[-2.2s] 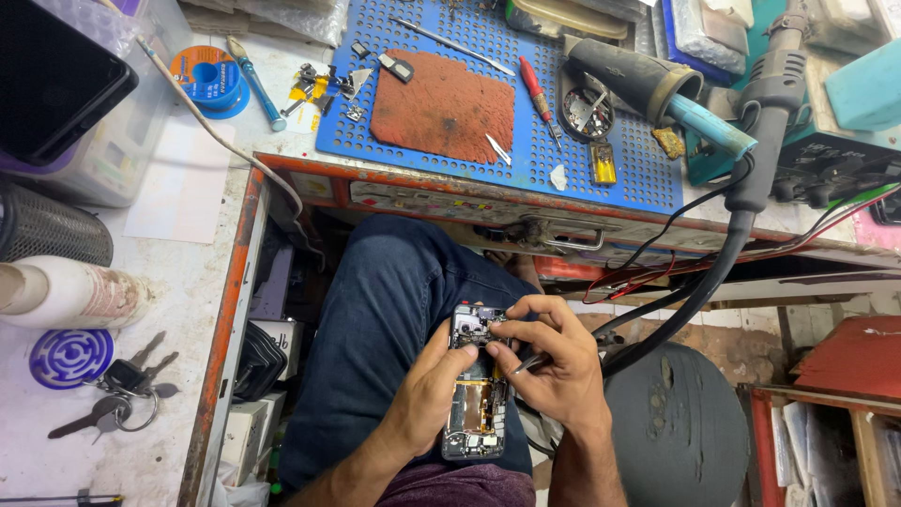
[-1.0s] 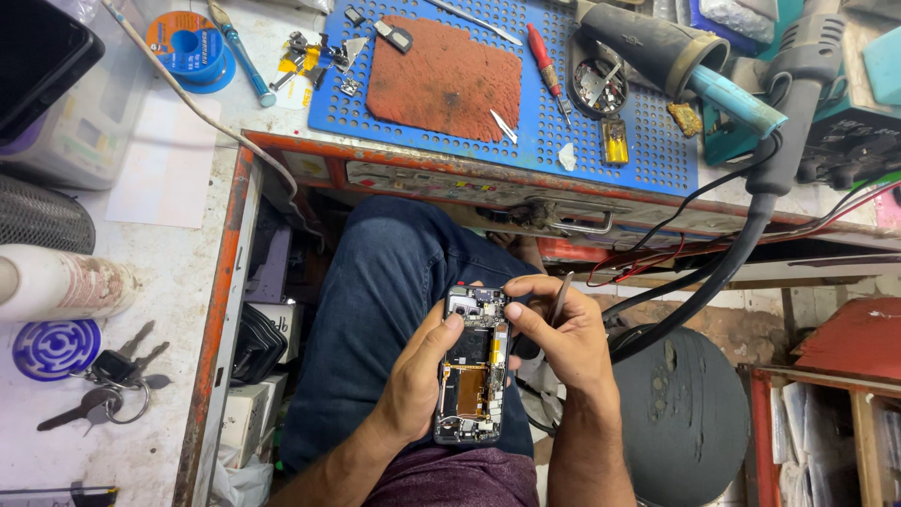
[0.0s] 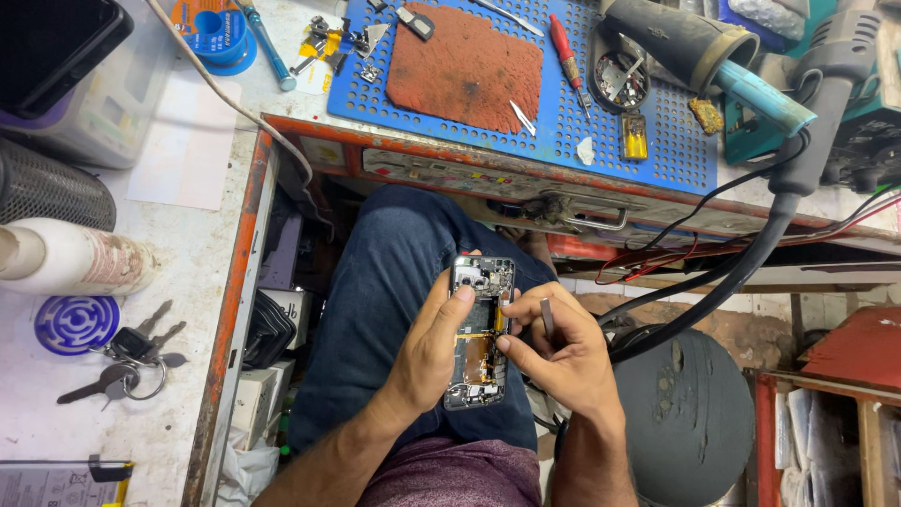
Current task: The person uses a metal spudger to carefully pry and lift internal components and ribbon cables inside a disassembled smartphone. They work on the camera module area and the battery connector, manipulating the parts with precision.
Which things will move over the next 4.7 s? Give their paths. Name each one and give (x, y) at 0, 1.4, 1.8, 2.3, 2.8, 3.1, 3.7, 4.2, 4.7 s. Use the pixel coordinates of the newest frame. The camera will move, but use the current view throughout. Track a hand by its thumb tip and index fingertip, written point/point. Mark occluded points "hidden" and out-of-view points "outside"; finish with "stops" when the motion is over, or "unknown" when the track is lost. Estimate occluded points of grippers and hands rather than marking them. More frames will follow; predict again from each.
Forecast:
metal tweezers (prying tool): (548, 323) (582, 313) (549, 302) (525, 290) (520, 297) (523, 299) (523, 298) (519, 300) (533, 285)
left hand: (459, 288)/(491, 263) (448, 284)/(487, 250) (452, 284)/(505, 287) (458, 292)/(497, 295) (462, 293)/(501, 294) (457, 295)/(495, 279) (458, 294)/(494, 276) (460, 296)/(498, 278) (455, 294)/(502, 277)
right hand: (502, 345)/(508, 313) (538, 321)/(548, 293) (520, 315)/(533, 274) (484, 316)/(512, 262) (485, 322)/(507, 275) (489, 320)/(510, 276) (488, 322)/(512, 277) (495, 325)/(499, 278) (524, 320)/(517, 267)

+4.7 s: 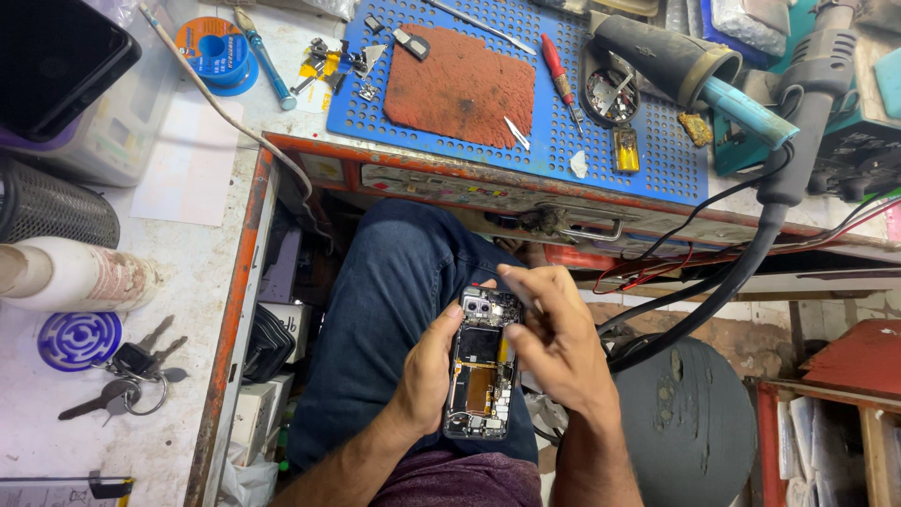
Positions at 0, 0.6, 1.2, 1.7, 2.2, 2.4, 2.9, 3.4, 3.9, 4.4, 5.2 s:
disassembled smartphone with camera module: (483, 362) (488, 383) (489, 388) (488, 387) (488, 379) (486, 376) (490, 376) (490, 377) (489, 375) (488, 372) (490, 381)
metal tweezers (prying tool): (527, 297) (571, 262) (552, 261) (548, 264) (572, 267) (574, 281) (557, 270) (539, 267) (544, 268) (595, 273) (563, 284)
left hand: (452, 308)/(497, 290) (472, 311)/(530, 320) (473, 313)/(534, 320) (473, 313)/(529, 320) (464, 309)/(522, 314) (466, 311)/(513, 298) (475, 322)/(515, 303) (475, 317)/(515, 305) stops
right hand: (518, 332)/(511, 280) (560, 280)/(573, 238) (540, 289)/(547, 229) (536, 294)/(540, 236) (552, 288)/(573, 247) (547, 307)/(574, 265) (543, 296)/(553, 248) (529, 288)/(534, 244) (532, 287)/(539, 248) (573, 287)/(599, 256) (541, 303)/(560, 270)

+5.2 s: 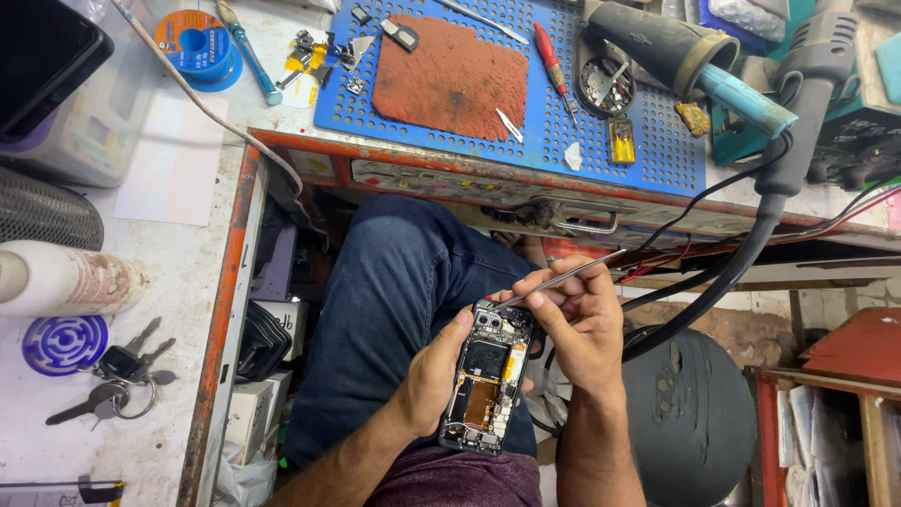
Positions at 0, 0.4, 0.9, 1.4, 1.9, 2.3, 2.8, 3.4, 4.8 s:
metal tweezers (prying tool): (559, 279) (565, 287) (567, 288) (566, 311) (560, 369) (556, 376) (550, 377) (551, 373) (564, 312)
left hand: (463, 311)/(512, 299) (466, 320)/(513, 306) (470, 327)/(514, 304) (466, 315)/(507, 300) (469, 317)/(507, 313) (473, 314)/(509, 326) (470, 316)/(511, 320) (468, 314)/(507, 308) (459, 316)/(497, 317)
right hand: (537, 297)/(556, 265) (542, 309)/(560, 273) (545, 309)/(566, 276) (546, 317)/(577, 293) (532, 363)/(561, 356) (533, 370)/(564, 368) (529, 371)/(558, 369) (527, 366)/(554, 367) (538, 322)/(532, 291)

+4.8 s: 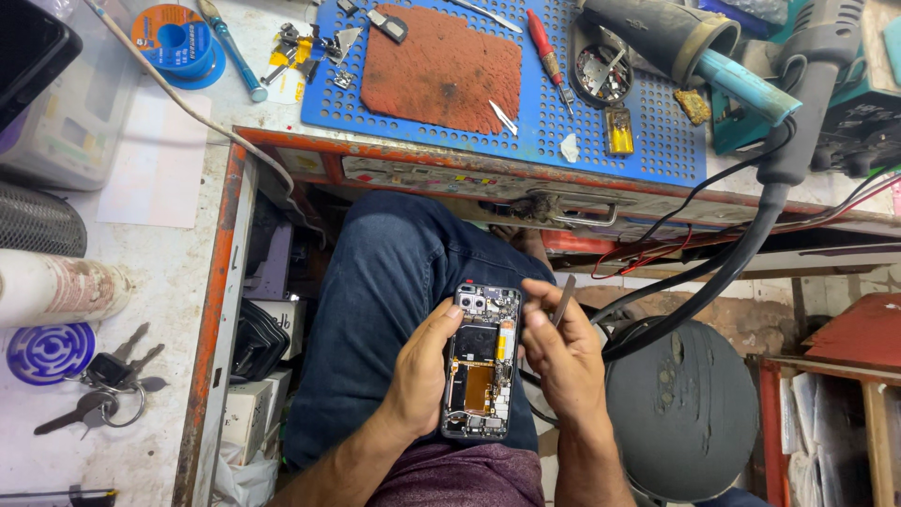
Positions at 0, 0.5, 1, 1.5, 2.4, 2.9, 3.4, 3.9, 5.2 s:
metal tweezers (prying tool): (562, 306) (590, 320) (563, 348) (560, 353) (551, 356) (550, 361) (559, 344) (565, 317) (591, 315)
left hand: (454, 312)/(493, 313) (449, 301)/(493, 293) (452, 309)/(486, 280) (453, 312)/(481, 275) (452, 312)/(487, 277) (455, 321)/(489, 281) (458, 324)/(480, 275) (464, 327)/(491, 278) (470, 331)/(492, 283)
right hand: (535, 316)/(529, 284) (612, 329)/(619, 308) (568, 357)/(588, 347) (565, 361)/(586, 351) (562, 369)/(582, 361) (555, 373)/(576, 368) (573, 356)/(596, 342) (583, 324)/(612, 284) (611, 313)/(665, 249)

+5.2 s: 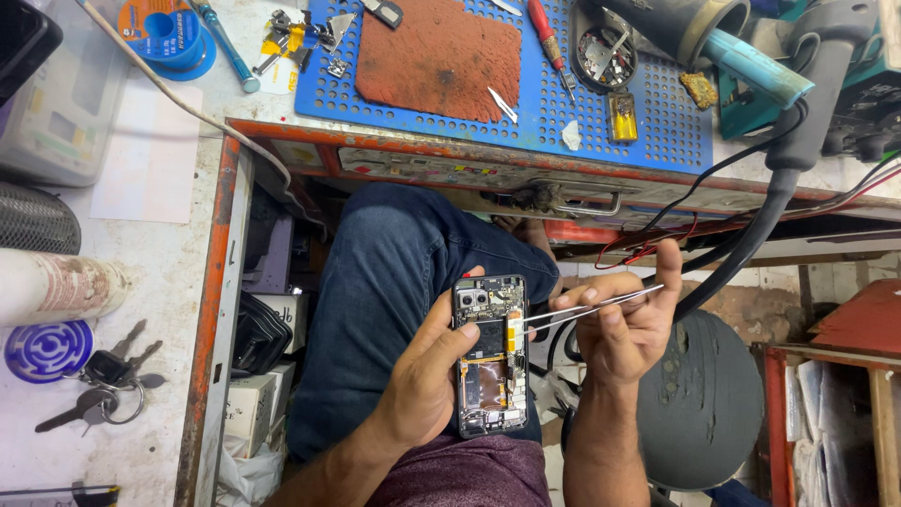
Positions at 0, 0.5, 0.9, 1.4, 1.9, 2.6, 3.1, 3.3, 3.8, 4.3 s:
disassembled smartphone with camera module: (491, 355) (492, 358) (491, 358) (491, 356) (494, 360) (492, 365) (490, 374) (479, 357) (462, 172) (442, 94)
metal tweezers (prying tool): (591, 307) (588, 269) (573, 299) (575, 299) (577, 296) (570, 295) (564, 290) (568, 282) (557, 223) (524, 157)
left hand: (467, 325)/(489, 275) (462, 315)/(499, 283) (466, 315)/(500, 290) (473, 324)/(504, 296) (476, 328)/(507, 302) (474, 331)/(500, 293) (472, 333)/(487, 288) (445, 312)/(455, 261) (413, 107)/(425, 67) (405, 19)/outside
right hand: (612, 305)/(668, 238) (578, 290)/(575, 243) (535, 307)/(533, 280) (529, 304)/(532, 283) (532, 309)/(534, 289) (528, 314)/(534, 300) (523, 317)/(525, 300) (532, 295)/(531, 277) (513, 217)/(501, 182) (478, 146)/(488, 118)

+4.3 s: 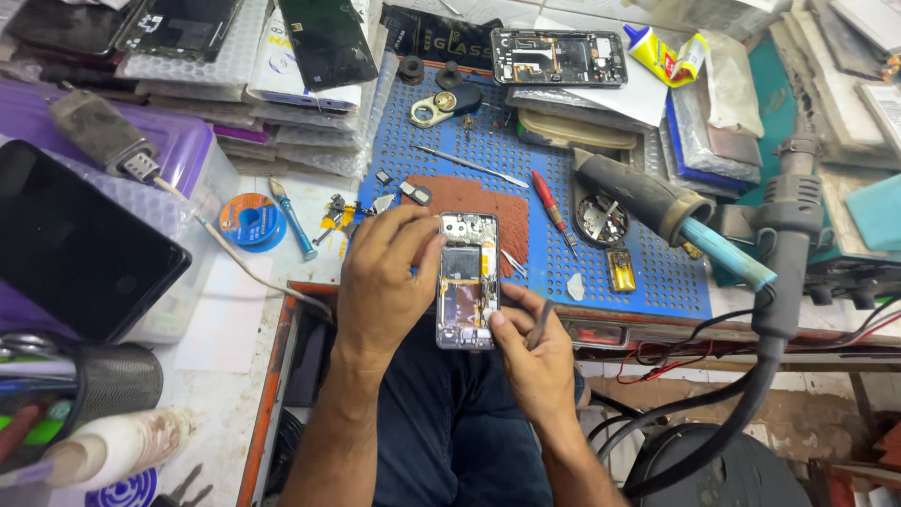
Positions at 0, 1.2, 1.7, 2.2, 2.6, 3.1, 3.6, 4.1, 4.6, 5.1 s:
metal tweezers (prying tool): (538, 325) (567, 201) (589, 206) (561, 215) (553, 222) (555, 219) (563, 217) (598, 227) (529, 290) (508, 278)
left hand: (440, 237)/(437, 216) (455, 241)/(439, 213) (461, 248)/(445, 210) stops
right hand: (497, 317)/(504, 286) (563, 218)/(555, 180) (561, 214)/(571, 193) (526, 227)/(549, 204) (518, 234)/(538, 213) (522, 230)/(541, 207) (524, 229)/(546, 207) (557, 228)/(585, 213) (508, 262)/(492, 244) (503, 253)/(490, 229)

